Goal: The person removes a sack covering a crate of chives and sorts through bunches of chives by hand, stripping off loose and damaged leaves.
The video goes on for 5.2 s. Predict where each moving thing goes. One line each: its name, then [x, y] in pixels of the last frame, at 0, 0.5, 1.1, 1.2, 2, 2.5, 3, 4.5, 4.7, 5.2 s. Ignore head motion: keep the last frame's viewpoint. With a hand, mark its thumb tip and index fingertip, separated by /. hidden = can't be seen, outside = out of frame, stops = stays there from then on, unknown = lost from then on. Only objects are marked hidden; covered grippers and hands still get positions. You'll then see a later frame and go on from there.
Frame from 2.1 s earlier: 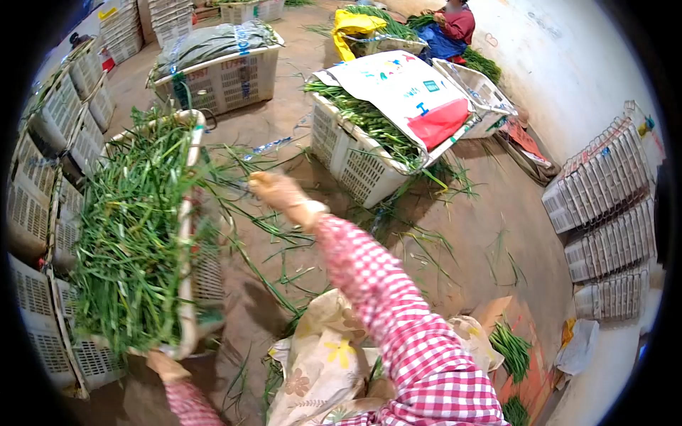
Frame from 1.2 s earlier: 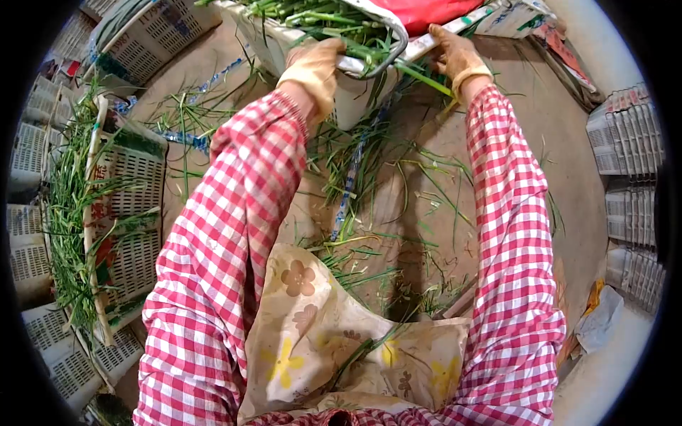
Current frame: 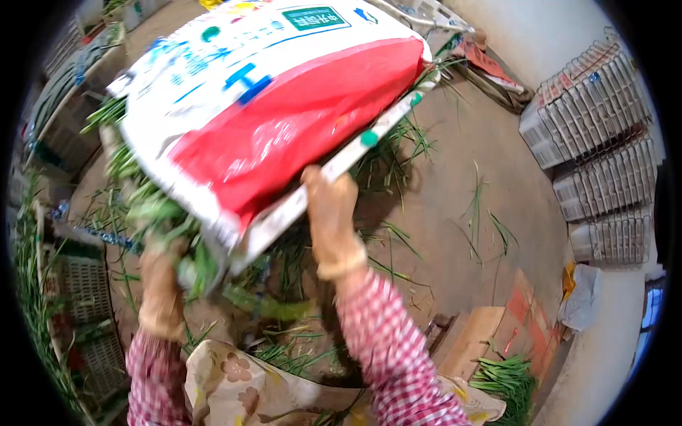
white crate of neatly laid chives: [272, 160] [268, 177] [274, 300] [277, 323] [222, 375] stops
white and red printed sack: [272, 101] [271, 114] [274, 275] [275, 308] [252, 313] [255, 324] [136, 56] [98, 174] stops
small handful of chives: hidden hidden hidden hidden hidden hidden hidden [261, 207] [353, 221] hidden
left hand: [177, 239]/[180, 228] [167, 255]/[170, 249] [195, 425]/[196, 414] outside/[199, 424] outside unknown
right hand: [310, 174]/[310, 192] [311, 192]/[309, 214] [303, 419]/[305, 414] outside/[307, 425] outside outside outside/[442, 425] [272, 259]/[286, 227] [309, 306]/[331, 239] unknown

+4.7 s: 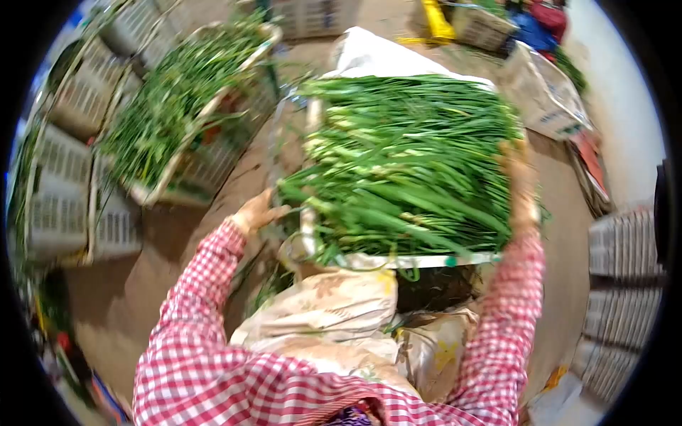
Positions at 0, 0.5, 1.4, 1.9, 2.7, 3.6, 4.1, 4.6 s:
small handful of chives: [509, 144] [457, 187] [361, 377] [339, 372] outside [522, 372] [513, 348] [513, 348]
left hand: [286, 211]/[280, 189] [281, 188]/[291, 171] [221, 242]/[247, 229] [273, 340]/[308, 301] unknown
right hand: [505, 142]/[508, 138] [457, 213]/[467, 196] [381, 375]/[359, 381] [354, 382]/[345, 379] outside [516, 379]/[523, 372] [488, 353]/[515, 341] [487, 346]/[513, 335]

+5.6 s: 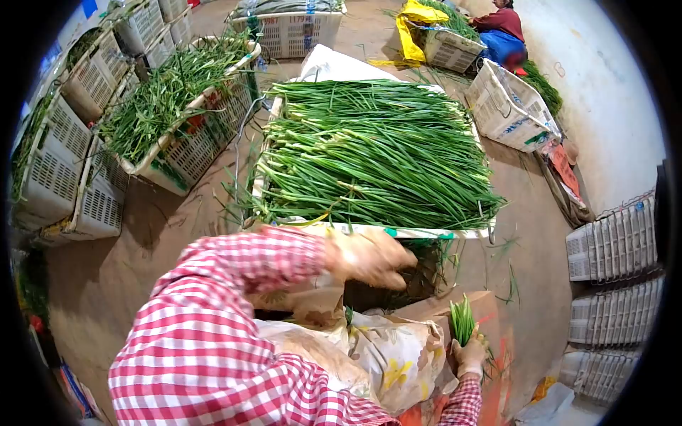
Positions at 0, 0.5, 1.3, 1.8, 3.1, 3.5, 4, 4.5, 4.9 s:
large bunch of chives: [389, 197] [389, 197] [373, 186] [438, 148] [397, 165] [508, 209] [526, 204] [525, 158] [439, 147]
left hand: [400, 287]/[410, 262] [302, 185]/[284, 151] [289, 178]/[284, 157] [280, 159]/[279, 140] [386, 89]/[437, 108] [457, 111]/[481, 116] [372, 152]/[346, 154] [383, 55]/[410, 62] [435, 187]/[442, 141]
right hand: [458, 338]/[483, 323] [374, 197]/[390, 137] [373, 203]/[391, 163] [417, 172]/[419, 162] [412, 182]/[461, 148] [487, 221]/[486, 201] [506, 183]/[528, 170] [485, 159]/[498, 142] [431, 159]/[446, 143]

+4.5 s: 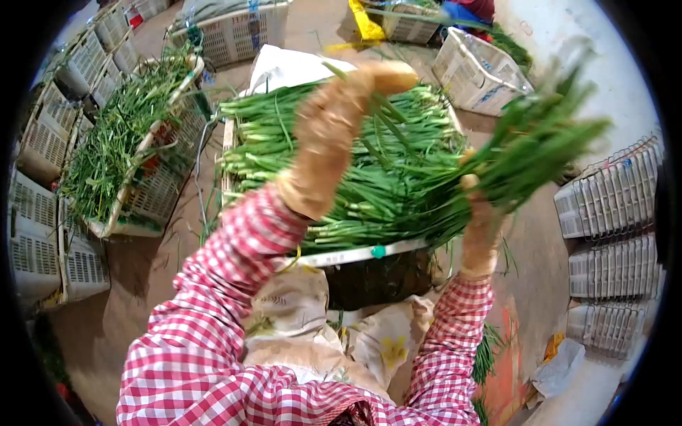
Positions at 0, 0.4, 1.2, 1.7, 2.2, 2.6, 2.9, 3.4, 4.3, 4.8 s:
large bunch of chives: [517, 154] [423, 145] [521, 295] [461, 341] [417, 310] [441, 337] [454, 344] [137, 258] [219, 330] [234, 325]
left hand: [342, 78]/[379, 74] [422, 215]/[425, 155] [546, 330]/[567, 265] [443, 323]/[470, 326] [350, 275]/[381, 288] [427, 347]/[458, 347] [450, 396]/[481, 382] [128, 289]/[148, 289] [199, 366]/[216, 363] [204, 371]/[219, 364]
right hand: [480, 183]/[494, 156] [414, 179]/[428, 151] [502, 296]/[565, 232] [464, 350]/[477, 325] [377, 300]/[379, 298] [437, 382]/[467, 345] [419, 389]/[467, 382] outside [332, 394]/[334, 375] [320, 346]/[320, 346]

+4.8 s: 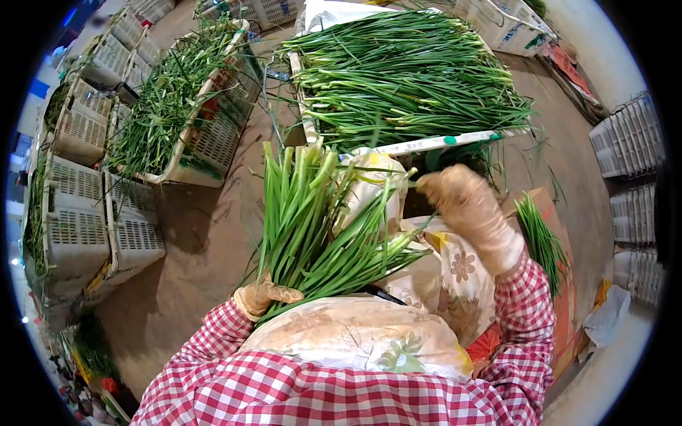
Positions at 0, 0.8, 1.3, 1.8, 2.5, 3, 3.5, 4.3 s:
large bunch of chives: [314, 234] [322, 229] [293, 234] [298, 232] [311, 234] hidden hidden hidden
left hand: [281, 293]/[298, 282] [289, 286]/[306, 266] [262, 270]/[294, 256] [270, 283]/[303, 254] [278, 278]/[308, 251] unknown
right hand: [428, 188]/[428, 188] [419, 143]/[398, 153] [514, 152]/[524, 147] [381, 223]/[384, 218] [449, 139]/[428, 124] [442, 182]/[428, 179] [433, 197]/[419, 185] [435, 192]/[418, 185]

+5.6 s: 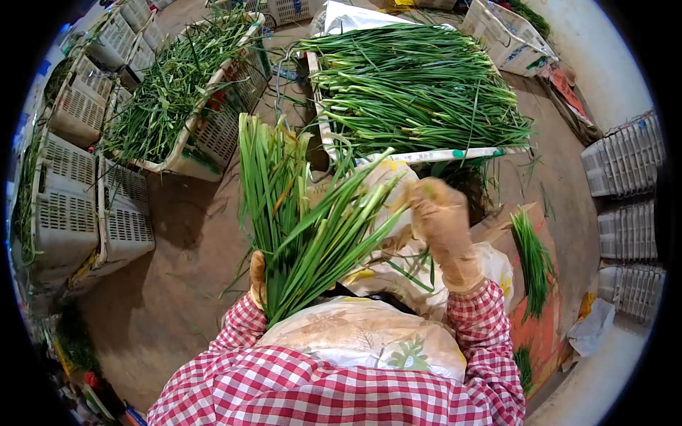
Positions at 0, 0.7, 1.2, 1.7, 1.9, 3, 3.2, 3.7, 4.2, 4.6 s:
large bunch of chives: [296, 224] [291, 225] [290, 224] [287, 218] [291, 216] [285, 225] [288, 221] [295, 222] [282, 220] [282, 226]
thin bunch of chives: [421, 256] [408, 257] [535, 203] [437, 208] [423, 242] [476, 195] [546, 156] [420, 223] [441, 229] [448, 192]
left hand: [256, 254]/[307, 231] [249, 259]/[311, 234] [242, 241]/[293, 219] [243, 243]/[295, 220] [246, 242]/[298, 220] [243, 250]/[292, 228] [247, 250]/[296, 228] [253, 256]/[306, 237] [245, 262]/[310, 245] [246, 248]/[309, 228]
right hand: [405, 187]/[404, 200] [368, 192]/[373, 203] [597, 160]/[581, 146] [466, 166]/[450, 177] [396, 170]/[391, 170] [553, 137]/[536, 119] [578, 155]/[584, 135] [440, 146]/[428, 144] [442, 160]/[424, 170] [517, 114]/[496, 100]

